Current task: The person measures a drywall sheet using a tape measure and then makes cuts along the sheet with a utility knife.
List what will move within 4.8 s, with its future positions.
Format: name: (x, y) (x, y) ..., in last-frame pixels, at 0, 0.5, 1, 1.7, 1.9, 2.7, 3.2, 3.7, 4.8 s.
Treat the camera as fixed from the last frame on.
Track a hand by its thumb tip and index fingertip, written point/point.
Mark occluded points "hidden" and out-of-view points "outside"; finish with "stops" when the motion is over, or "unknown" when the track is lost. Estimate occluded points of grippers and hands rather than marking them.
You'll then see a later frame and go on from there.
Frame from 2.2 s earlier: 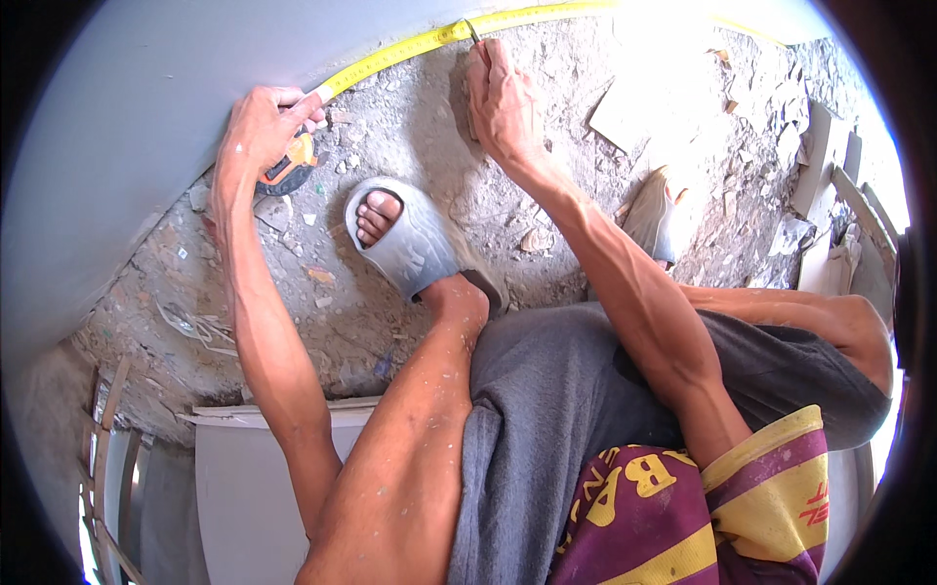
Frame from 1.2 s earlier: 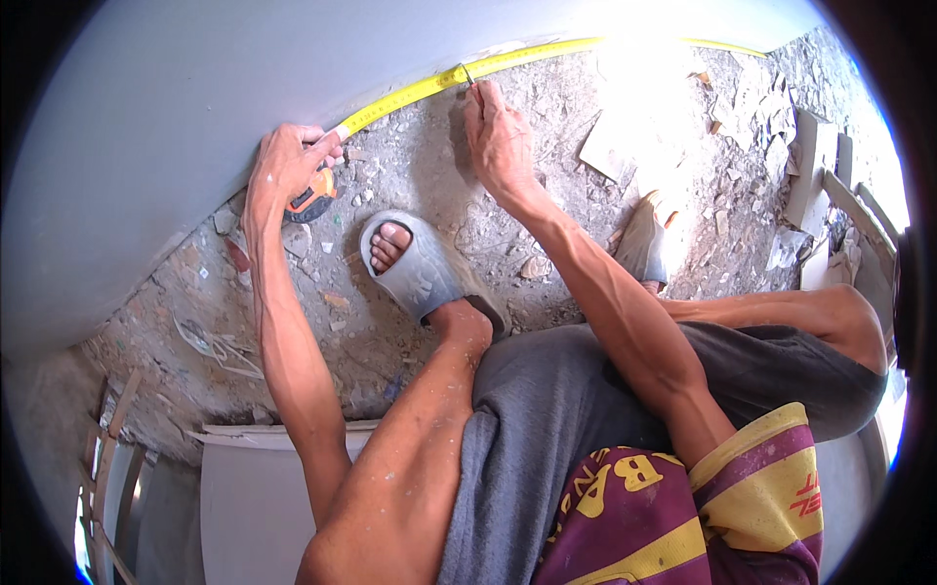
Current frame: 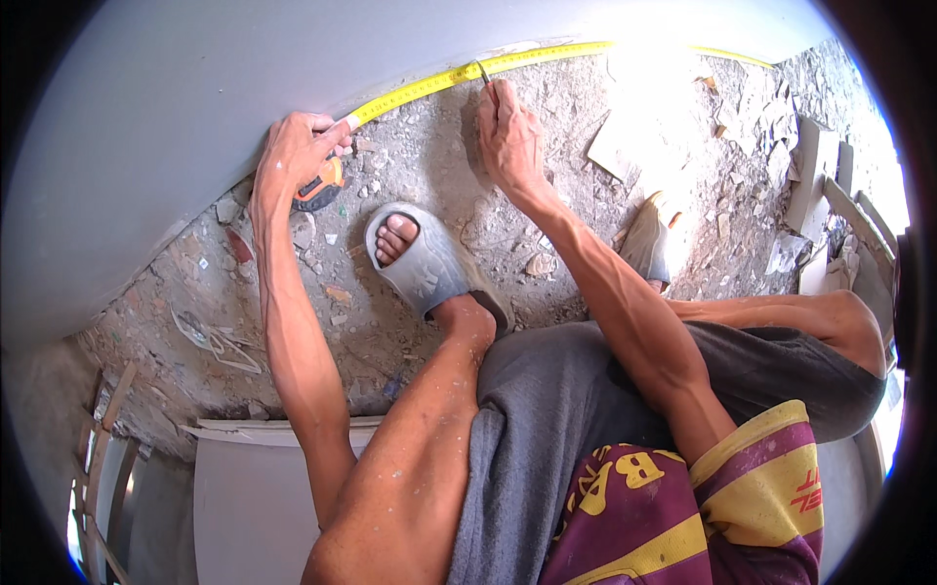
orange and black tape measure: (318, 181) (316, 182) (315, 181) (317, 183) (316, 184) (326, 225) (231, 268) hidden hidden
red utility knife: (489, 88) (488, 86) (489, 89) (490, 86) (489, 87) (773, 31) hidden hidden hidden
left hand: (351, 122)/(339, 142) (352, 122)/(337, 142) (354, 121)/(338, 142) (348, 124)/(339, 141) (348, 124)/(338, 141) (367, 161)/(359, 185) (299, 140)/(294, 179) unknown
right hand: (483, 98)/(488, 96) (482, 94)/(488, 93) (483, 99)/(489, 96) (480, 96)/(486, 88) (479, 98)/(485, 88) (763, 9)/(747, 21) unknown

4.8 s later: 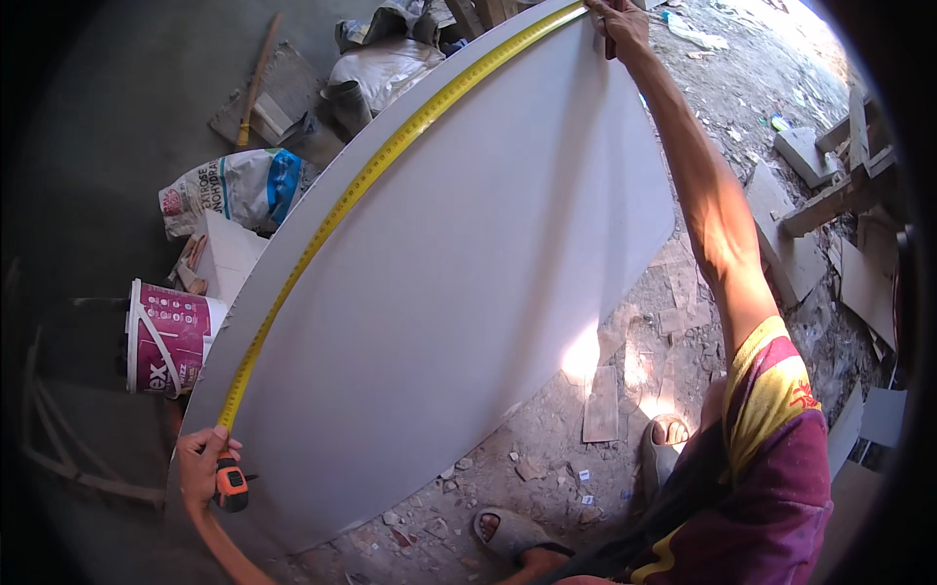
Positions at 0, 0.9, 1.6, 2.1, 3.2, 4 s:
orange and black tape measure: (230, 484) (216, 460) (216, 456) stops
red utility knife: (611, 35) hidden (332, 262) (345, 252) (282, 310) (267, 313)
left hand: (209, 429)/(223, 454) (205, 398)/(217, 425) (205, 395)/(216, 419) (200, 395)/(211, 417) stops

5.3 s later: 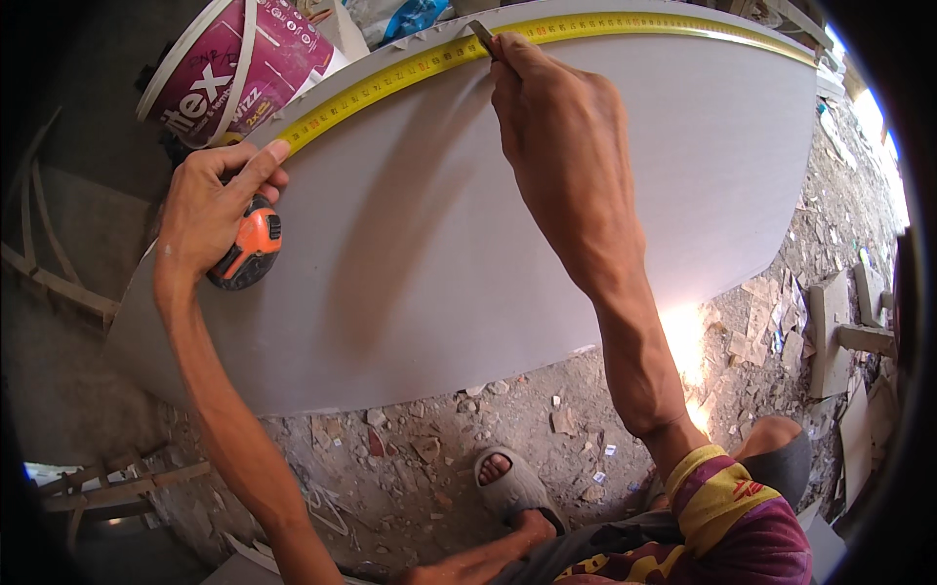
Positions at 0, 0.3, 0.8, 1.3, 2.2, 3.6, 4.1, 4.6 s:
orange and black tape measure: (247, 244) (278, 285) (304, 293) (306, 294) (308, 295) (380, 544) (505, 581) (494, 549)
red utility knife: (490, 45) (486, 43) (484, 50) (494, 47) (491, 50) (722, 194) (696, 352) (676, 316)
left hand: (283, 145)/(274, 185) (307, 192)/(300, 225) (335, 211)/(327, 238) (336, 214)/(327, 236) (336, 214)/(327, 234) (446, 423)/(410, 424) (604, 475)/(544, 506) (593, 461)/(541, 485)
right hand: (517, 81)/(515, 75) (511, 80)/(515, 74) (513, 87)/(512, 78) (516, 78)/(522, 80) (505, 81)/(511, 74) (696, 267)/(724, 188) (681, 410)/(705, 345) (669, 367)/(682, 319)

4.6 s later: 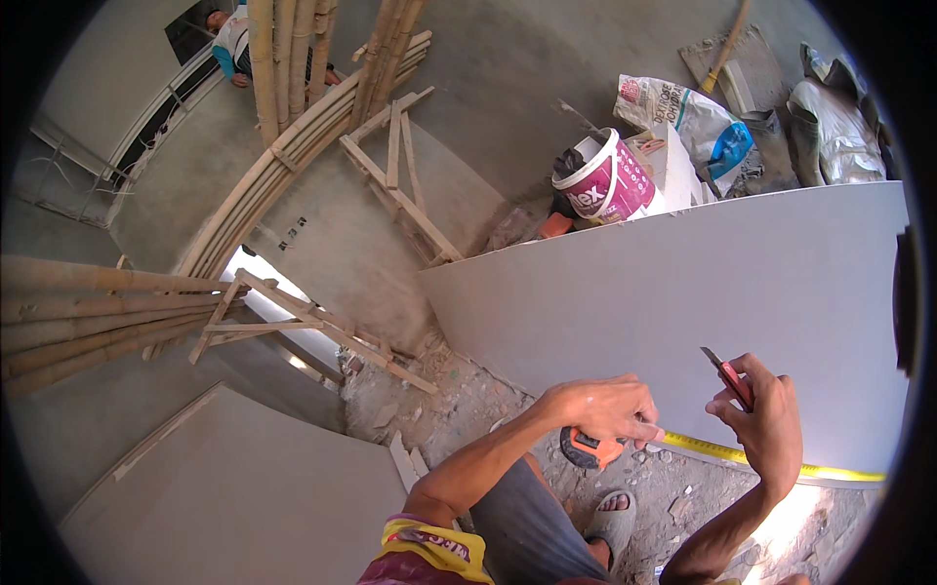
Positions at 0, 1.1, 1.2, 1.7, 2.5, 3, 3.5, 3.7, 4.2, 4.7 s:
orange and black tape measure: (591, 446) (597, 441) (599, 439) (603, 441) (608, 445) (660, 454) (834, 431) (807, 431) (781, 472) (773, 491)
red utility knife: (731, 380) (721, 345) (721, 344) (717, 345) (718, 348) (773, 328) hidden hidden hidden (880, 326)
left hand: (661, 435)/(634, 443) (651, 431)/(635, 436) (650, 430)/(636, 435) (653, 429)/(637, 435) (654, 437)/(646, 439) (711, 443)/(697, 439) unknown
right hand: (717, 408)/(733, 384) (720, 374)/(736, 359) (721, 372)/(735, 357) (724, 376)/(724, 373) (716, 379)/(730, 363) (760, 347)/(777, 338) unknown

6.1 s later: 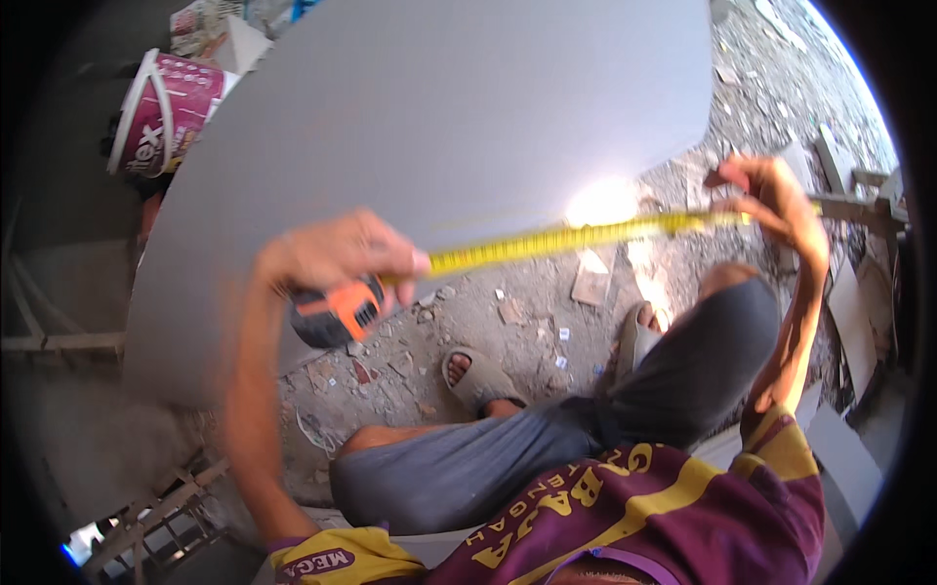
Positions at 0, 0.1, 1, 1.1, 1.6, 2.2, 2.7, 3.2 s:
orange and black tape measure: (338, 312) (359, 343) (515, 362) (547, 334) (562, 339) (555, 315) (666, 231) (701, 245)
red utility knife: (728, 175) (704, 205) (632, 261) (625, 259) (637, 258) (715, 227) (778, 215) (756, 159)
left hand: (435, 261)/(416, 290) (436, 307)/(422, 336) (538, 351)/(547, 356) (573, 328)/(578, 331) (578, 334)/(573, 323) (575, 314)/(574, 266) (678, 242)/(668, 201) (696, 224)/(702, 200)
right hand: (733, 191)/(730, 177) (696, 233)/(695, 222) (635, 270)/(639, 272) (626, 270)/(630, 271) (630, 276)/(628, 266) (696, 231)/(694, 219) (791, 207)/(758, 204) (766, 159)/(734, 161)

